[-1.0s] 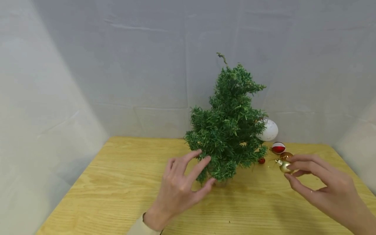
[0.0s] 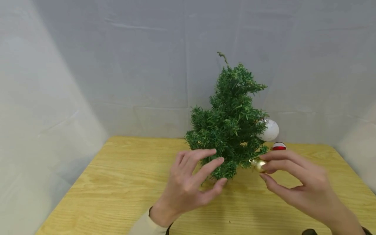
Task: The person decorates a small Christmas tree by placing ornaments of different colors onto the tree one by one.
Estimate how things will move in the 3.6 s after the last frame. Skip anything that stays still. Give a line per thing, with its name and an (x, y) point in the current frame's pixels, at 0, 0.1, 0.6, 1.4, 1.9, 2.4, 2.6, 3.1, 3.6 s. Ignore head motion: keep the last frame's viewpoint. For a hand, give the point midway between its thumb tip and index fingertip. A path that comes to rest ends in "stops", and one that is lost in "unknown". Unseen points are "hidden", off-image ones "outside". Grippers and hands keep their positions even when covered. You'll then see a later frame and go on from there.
small gold ball ornament: (261, 166) (259, 167) (252, 171) (253, 178) (257, 183) (256, 186) (229, 182) (229, 171) (231, 159)
left hand: (218, 167) (219, 166) (225, 169) (219, 170) (220, 171) (222, 173) (221, 173) (220, 161) (217, 144)
right hand: (256, 173) (254, 175) (249, 180) (244, 182) (243, 184) (234, 180) (235, 179) (237, 164) (237, 143)

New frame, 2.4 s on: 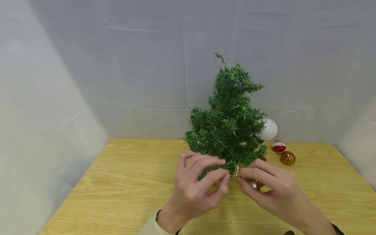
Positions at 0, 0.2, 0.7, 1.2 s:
small gold ball ornament: (254, 185) (228, 181) (227, 171) (230, 159)
left hand: (221, 172) (220, 172) (219, 161) (216, 144)
right hand: (232, 180) (234, 179) (235, 163) (235, 142)

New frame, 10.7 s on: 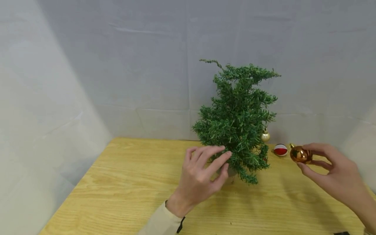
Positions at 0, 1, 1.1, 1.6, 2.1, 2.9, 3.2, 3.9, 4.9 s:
shiny copper ball ornament: (300, 155) (294, 164) (292, 165) (277, 172) (267, 180) (262, 183) (264, 182) (263, 181) (268, 187)
left hand: (223, 157) (222, 157) (222, 157) (226, 161) (235, 172) (232, 170) (226, 168) (222, 167) (228, 173)
right hand: (292, 157) (290, 167) (289, 168) (273, 175) (263, 183) (259, 185) (258, 187) (256, 187) (243, 179)

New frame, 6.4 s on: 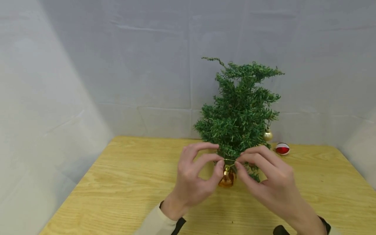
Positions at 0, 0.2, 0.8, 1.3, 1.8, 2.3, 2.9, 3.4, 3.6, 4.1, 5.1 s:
shiny copper ball ornament: (227, 178) (226, 172) (225, 169) (223, 176) stops
left hand: (216, 159) (214, 154) (215, 148) (216, 156) (213, 154) (217, 143) (219, 142) stops
right hand: (231, 162) (229, 158) (228, 151) (226, 163) (247, 159) (292, 143) (300, 131) (295, 137) (292, 139) (285, 147) (272, 152)

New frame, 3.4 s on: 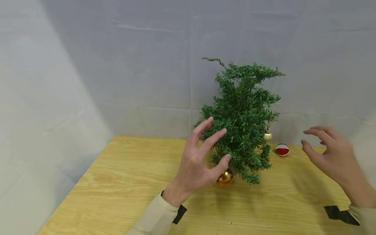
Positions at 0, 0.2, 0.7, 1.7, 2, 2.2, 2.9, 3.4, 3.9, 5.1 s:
red and white striped ball ornament: (282, 150) (282, 150) (282, 150) (282, 151) (285, 153) (287, 154) (292, 154) (297, 155) (300, 154) (305, 153)
right hand: (295, 138) (292, 141) (285, 148) (271, 153) (273, 154) (273, 155) (279, 156) (282, 156) (290, 159) (295, 160)

